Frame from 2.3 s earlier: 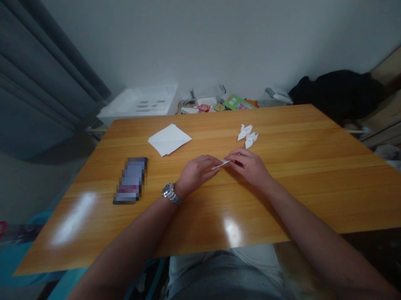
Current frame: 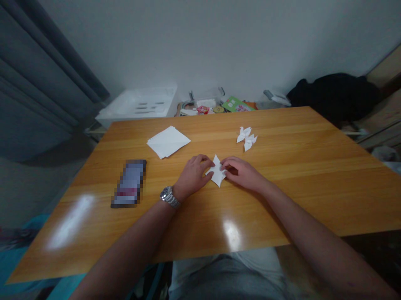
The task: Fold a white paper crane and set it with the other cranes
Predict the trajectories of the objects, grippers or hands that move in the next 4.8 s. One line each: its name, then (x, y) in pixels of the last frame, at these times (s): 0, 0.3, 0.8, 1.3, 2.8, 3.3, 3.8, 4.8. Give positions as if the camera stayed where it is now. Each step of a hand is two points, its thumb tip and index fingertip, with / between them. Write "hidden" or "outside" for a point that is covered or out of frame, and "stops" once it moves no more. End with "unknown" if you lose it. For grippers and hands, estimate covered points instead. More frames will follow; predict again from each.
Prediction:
left hand: (212, 173)/(215, 166) (212, 173)/(215, 166) (215, 174)/(216, 176) (218, 181)/(218, 174) (215, 167)/(213, 168) (213, 166)/(212, 165) (212, 166)/(212, 162) (214, 164)/(210, 159)
right hand: (226, 172)/(222, 172) (226, 174)/(220, 176) (224, 183)/(221, 180) (224, 179)/(223, 181) (222, 166)/(225, 169) (222, 165)/(223, 167) (222, 166)/(220, 161) (223, 169)/(221, 165)

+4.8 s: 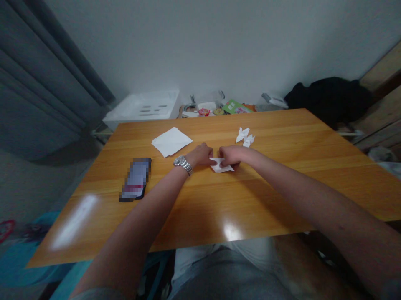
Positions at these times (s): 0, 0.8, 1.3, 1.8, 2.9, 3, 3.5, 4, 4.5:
left hand: (215, 163)/(210, 159) (218, 160)/(218, 161) (217, 164)/(218, 163) (216, 166)/(218, 163) (218, 167)/(217, 165) stops
right hand: (223, 168)/(221, 164) (220, 159)/(219, 160) (222, 164)/(219, 162) (222, 167)/(220, 162) (221, 170)/(221, 165) (221, 172)/(220, 163) (220, 173)/(216, 165) (223, 170)/(216, 166) (220, 170)/(218, 166)

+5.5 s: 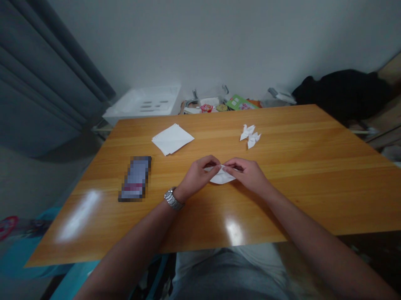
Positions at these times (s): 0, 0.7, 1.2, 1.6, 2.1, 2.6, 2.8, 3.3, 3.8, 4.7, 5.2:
partly folded white origami paper: (222, 175) (218, 168) (218, 167) (223, 177) (223, 173) (226, 179) (226, 177) (227, 174) (228, 175) (226, 178) (225, 177)
left hand: (221, 166)/(220, 168) (216, 160)/(214, 162) (214, 160)/(213, 162) (223, 169)/(222, 170) (220, 164)/(220, 164) (222, 167)/(222, 169) (221, 167)/(221, 161) (218, 162)/(220, 156) (219, 165)/(219, 167) (219, 168)/(219, 169) (220, 169)/(220, 170)
right hand: (224, 169)/(223, 168) (229, 164)/(226, 166) (230, 164)/(229, 171) (223, 172)/(222, 173) (228, 166)/(227, 169) (224, 170)/(223, 173) (224, 170)/(224, 173) (227, 166)/(227, 169) (228, 167)/(227, 169) (227, 169)/(225, 174) (228, 170)/(227, 176)

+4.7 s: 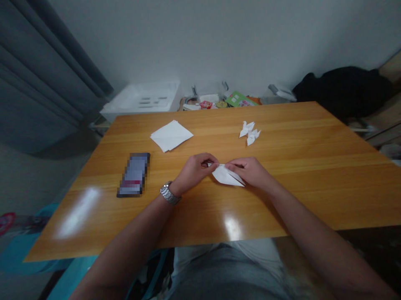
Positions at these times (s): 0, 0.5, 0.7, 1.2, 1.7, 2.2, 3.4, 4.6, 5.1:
partly folded white origami paper: (225, 175) (224, 174) (220, 170) (222, 175) (223, 174) (223, 173) (220, 159) (220, 169) (220, 167)
left hand: (218, 165)/(218, 166) (219, 166)/(218, 167) (216, 161)/(215, 163) (219, 167)/(220, 167) (219, 168)/(216, 172) (218, 167)/(215, 172) (216, 158)/(210, 161) (218, 163)/(219, 163) (218, 162)/(218, 163)
right hand: (226, 166)/(223, 171) (227, 167)/(225, 173) (227, 168)/(224, 170) (228, 169)/(227, 174) (229, 167)/(229, 172) (232, 166)/(231, 171) (224, 163)/(225, 160) (221, 162)/(222, 166) (222, 161)/(221, 164)

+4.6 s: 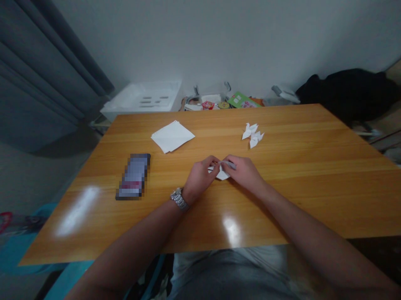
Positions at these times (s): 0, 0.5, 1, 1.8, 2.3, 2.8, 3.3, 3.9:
partly folded white origami paper: (222, 171) (222, 169) (223, 169) (222, 163) (218, 161) (217, 159) (221, 161) (221, 166)
left hand: (220, 165)/(221, 165) (219, 164)/(220, 165) (220, 164)/(223, 162) (220, 163)/(220, 155) (218, 159)/(216, 154) (216, 158)/(215, 153) (219, 162)/(218, 157) (221, 160)/(219, 161)
right hand: (223, 164)/(224, 168) (224, 163)/(223, 166) (226, 163)/(223, 163) (226, 166)/(224, 158) (232, 161)/(224, 155) (234, 158)/(228, 155) (227, 163)/(225, 156) (227, 164)/(225, 161)

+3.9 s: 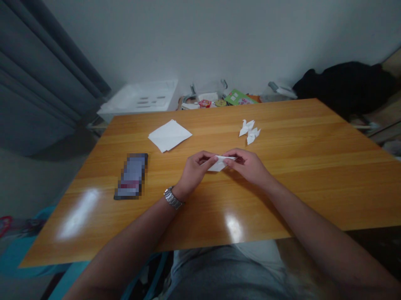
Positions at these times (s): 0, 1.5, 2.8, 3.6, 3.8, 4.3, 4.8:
partly folded white origami paper: (219, 163) (220, 172) (218, 169) (216, 165) stops
left hand: (218, 158)/(217, 159) (217, 164)/(218, 167) (218, 165)/(219, 162) stops
right hand: (225, 161)/(223, 158) (222, 164)/(222, 166) (222, 165)/(220, 164) (220, 162)/(221, 161) stops

